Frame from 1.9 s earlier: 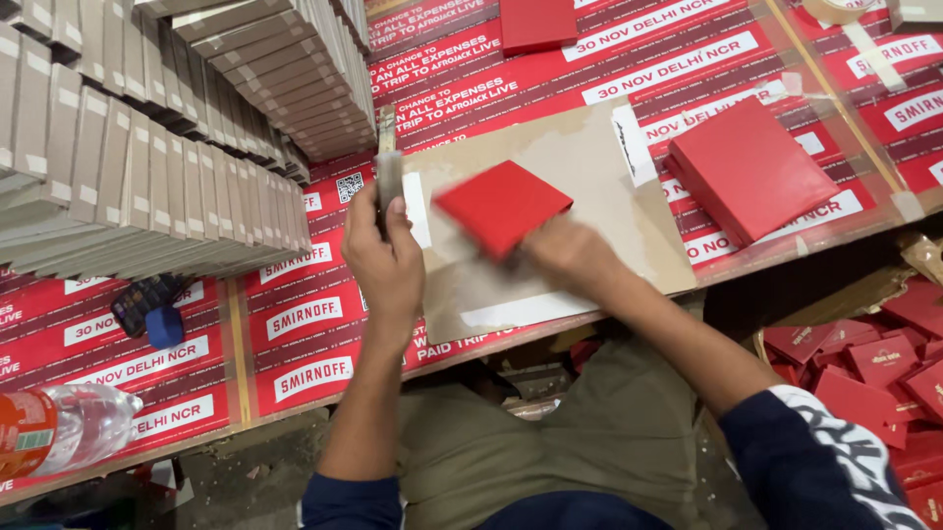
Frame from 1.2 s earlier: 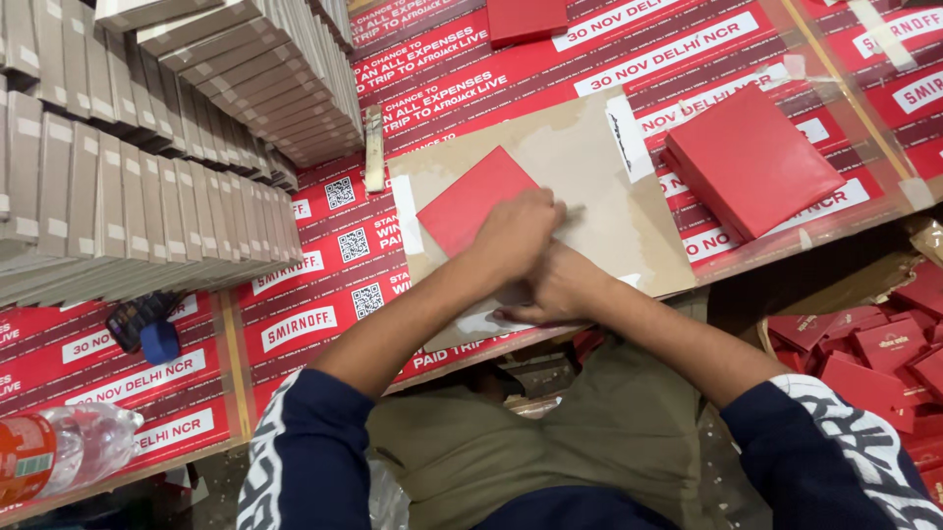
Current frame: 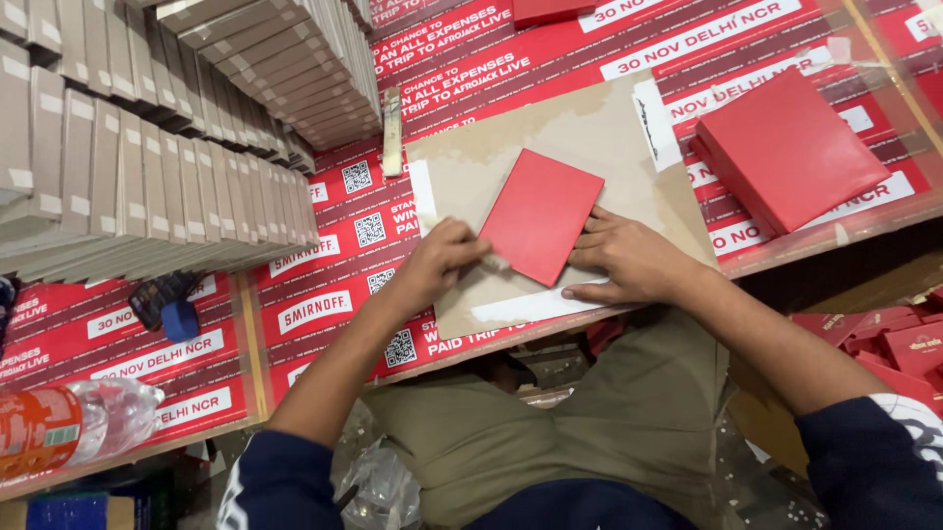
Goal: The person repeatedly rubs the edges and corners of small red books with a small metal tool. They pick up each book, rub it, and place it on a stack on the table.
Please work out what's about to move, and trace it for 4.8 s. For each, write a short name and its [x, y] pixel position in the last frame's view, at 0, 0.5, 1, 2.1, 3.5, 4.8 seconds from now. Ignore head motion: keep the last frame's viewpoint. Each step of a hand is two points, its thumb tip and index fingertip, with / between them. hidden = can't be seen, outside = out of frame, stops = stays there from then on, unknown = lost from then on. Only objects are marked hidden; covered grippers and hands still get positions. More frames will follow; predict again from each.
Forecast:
small grey metal tool: [486, 258] [483, 177] [491, 256] [572, 267] [470, 209] [618, 200]
small red book: [541, 216] [550, 188] [547, 186] [552, 206] [584, 192] [553, 201]
left hand: [466, 263]/[492, 248] [474, 197]/[479, 172] [475, 276]/[480, 252] [571, 283]/[554, 223] [478, 200]/[475, 203] [588, 193]/[601, 182]
right hand: [570, 293]/[563, 260] [528, 276]/[544, 241] [538, 266]/[544, 239] [574, 218]/[551, 212] [534, 291]/[535, 214] [535, 281]/[545, 250]

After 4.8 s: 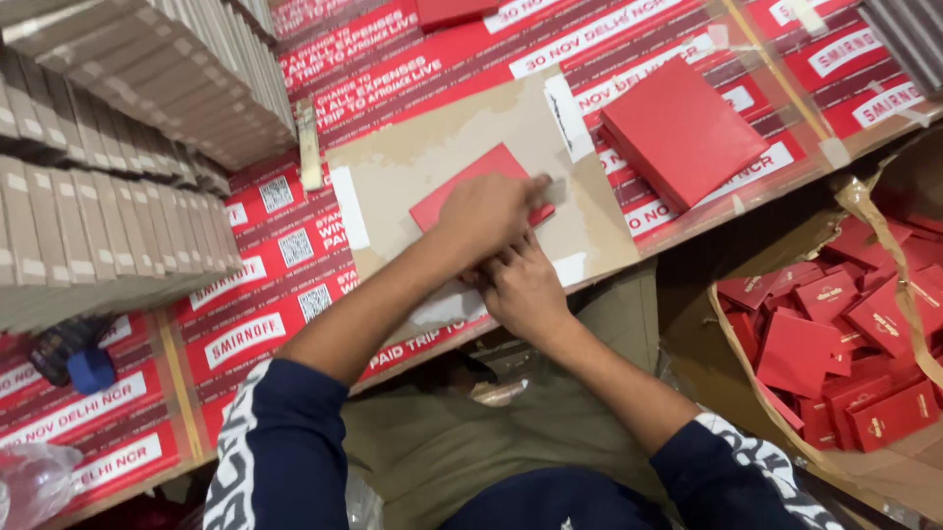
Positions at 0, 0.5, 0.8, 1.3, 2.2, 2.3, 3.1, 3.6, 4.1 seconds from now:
small grey metal tool: [539, 191] [454, 150] [503, 208] [521, 251] [367, 193] [422, 201] [368, 162] [417, 199] [452, 203]
small red book: [479, 199] [489, 210] [510, 221] [475, 225] [473, 217] [468, 225] [462, 202] [479, 204] [474, 161]
left hand: [510, 188]/[521, 176] [454, 160]/[443, 170] [493, 237]/[474, 237] [477, 278]/[509, 242] [365, 213]/[364, 176] [406, 233]/[407, 189] [354, 199]/[369, 157] [419, 230]/[407, 171] [446, 215]/[447, 182]
right hand: [471, 279]/[477, 248] [474, 285]/[489, 228] [476, 309]/[525, 207] [486, 268]/[491, 221] [481, 242]/[506, 194] [469, 239]/[484, 202] [472, 230]/[497, 223] [517, 205]/[494, 203] [463, 197]/[478, 159]

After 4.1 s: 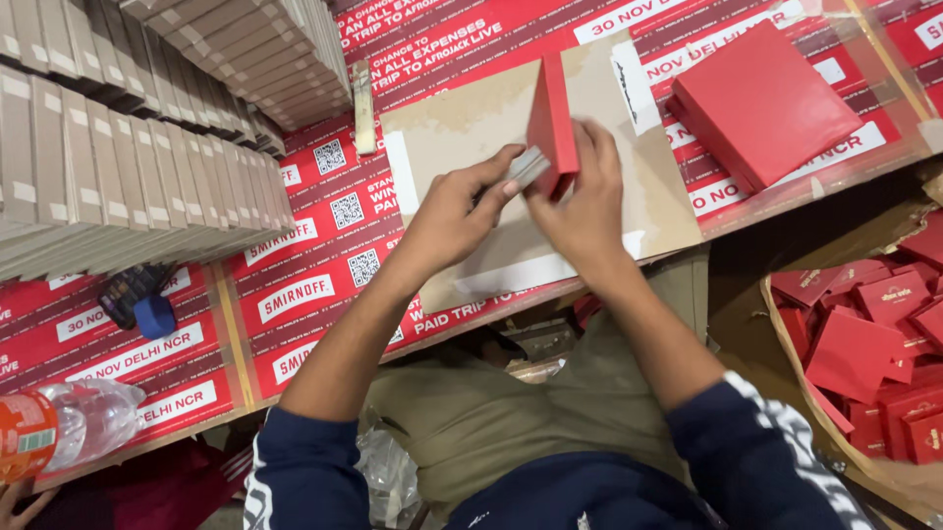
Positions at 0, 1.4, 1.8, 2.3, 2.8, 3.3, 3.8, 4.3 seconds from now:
small grey metal tool: [523, 169] [531, 135] [464, 124] [396, 113] [425, 157] [417, 156] [501, 167] [511, 112]
small red book: [553, 125] [504, 144] [505, 142] [498, 165] hidden hidden hidden hidden
small red book: [769, 102] [769, 102] [769, 102] [769, 102] [769, 102] [735, 76] [568, 184] [554, 167]
left hand: [516, 181]/[519, 147] [489, 180]/[534, 141] [537, 274]/[549, 241] [398, 116]/[397, 116] [415, 173]/[412, 136] [414, 175]/[408, 140] [505, 177]/[503, 181] [504, 120]/[502, 108]
right hand: [536, 163]/[558, 122] [504, 184]/[517, 173] [508, 182]/[514, 159] [505, 201]/[511, 176] [888, 291]/[918, 265] [710, 155]/[825, 45] [560, 217]/[614, 165] [602, 151]/[571, 139]

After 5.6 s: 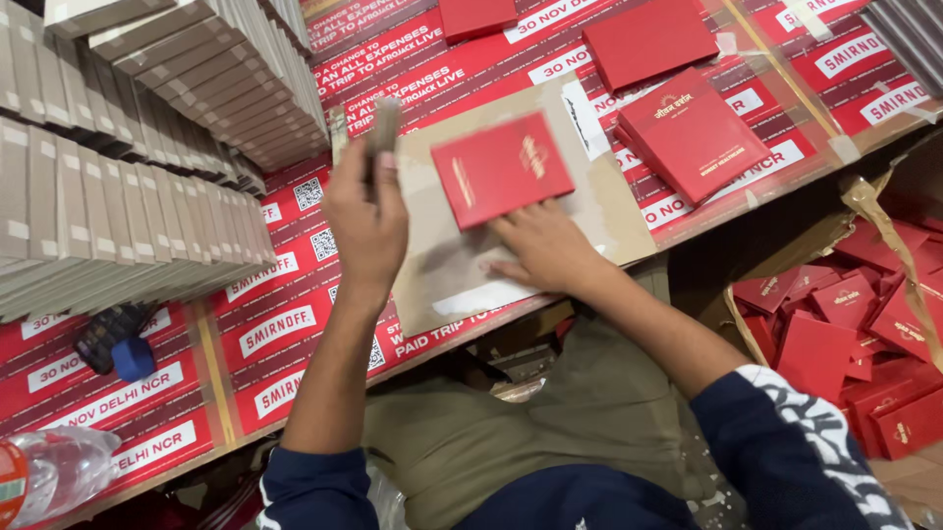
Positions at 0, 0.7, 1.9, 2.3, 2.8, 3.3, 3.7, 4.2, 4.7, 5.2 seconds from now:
small grey metal tool: [383, 135] [542, 166] [455, 113] [499, 168] [515, 146] [531, 186] [475, 162] [432, 171] [443, 176] [495, 228]
small red book: [502, 169] [489, 185] [505, 193] [518, 193] [493, 212] [490, 216] [497, 212] [507, 193] [515, 187] [512, 177]
left hand: [393, 162]/[391, 142] [532, 170]/[536, 159] [442, 134]/[437, 119] [483, 188]/[478, 174] [511, 167]/[500, 165] [521, 197]/[517, 184] [474, 168]/[467, 171] [440, 180]/[432, 175] [436, 201]/[435, 177] [479, 239]/[488, 221]
right hand: [490, 268]/[494, 220] [480, 295]/[478, 230] [529, 212]/[525, 178] [539, 201]/[535, 180] [517, 307]/[529, 315] [511, 282]/[555, 194] [502, 274]/[560, 190] [524, 256]/[577, 160] [545, 261]/[523, 226] [487, 270]/[520, 204]

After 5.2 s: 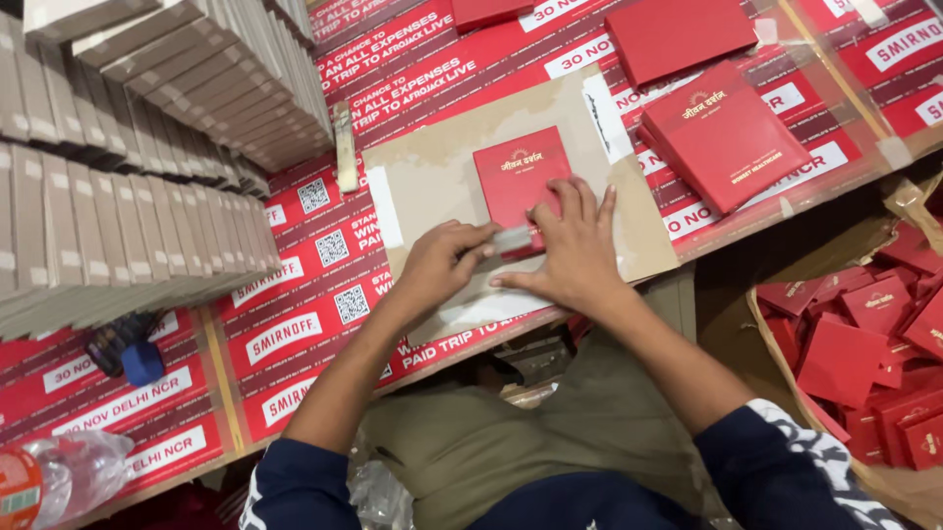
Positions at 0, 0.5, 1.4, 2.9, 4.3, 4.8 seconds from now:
small grey metal tool: [508, 240] [468, 128] [488, 226] [498, 158] [550, 185] [427, 171]
small red book: [528, 188] [523, 193] [534, 219] [552, 216] [507, 232] [492, 219]
left hand: [492, 251]/[501, 232] [453, 149]/[461, 128] [458, 228]/[474, 211] [479, 168]/[482, 160] [523, 194]/[526, 184] [428, 198]/[417, 197]
right hand: [499, 283]/[535, 213] [501, 257]/[539, 200] [527, 278]/[521, 176] [544, 266]/[527, 160] [540, 277]/[537, 259] [485, 295]/[474, 260]

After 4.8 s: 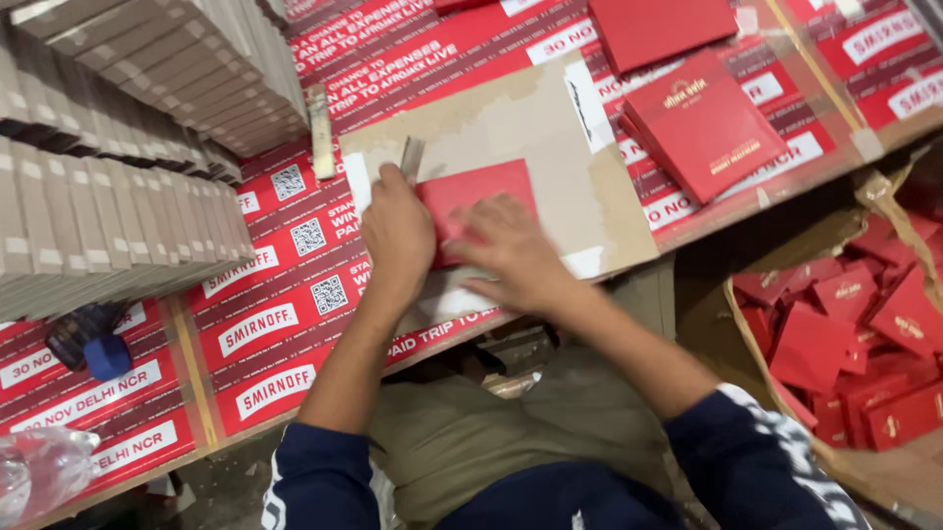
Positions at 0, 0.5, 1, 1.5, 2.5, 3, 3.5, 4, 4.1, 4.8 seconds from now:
small grey metal tool: [410, 159] [522, 183] [432, 144] [447, 142] [400, 171] [483, 242] [486, 157] [425, 221] [455, 218] [559, 308]
small red book: [476, 209] [469, 200] [481, 202] [469, 214] [456, 203] [463, 205] [468, 210] [446, 211] [469, 188] [470, 191]
left hand: [411, 188]/[399, 186] [502, 186]/[499, 176] [443, 154]/[428, 165] [438, 161]/[430, 160] [395, 182]/[387, 190] [459, 251]/[470, 237] [471, 169]/[485, 160] [415, 243]/[414, 235] [447, 235]/[446, 228] [499, 319]/[518, 287]
right hand: [469, 285]/[458, 250] [494, 283]/[514, 214] [499, 279]/[513, 222] [474, 288]/[489, 254] [441, 270]/[468, 202] [512, 267]/[502, 252] [504, 261]/[517, 251] [482, 242]/[508, 202] [479, 225]/[499, 189] [492, 234]/[490, 215]

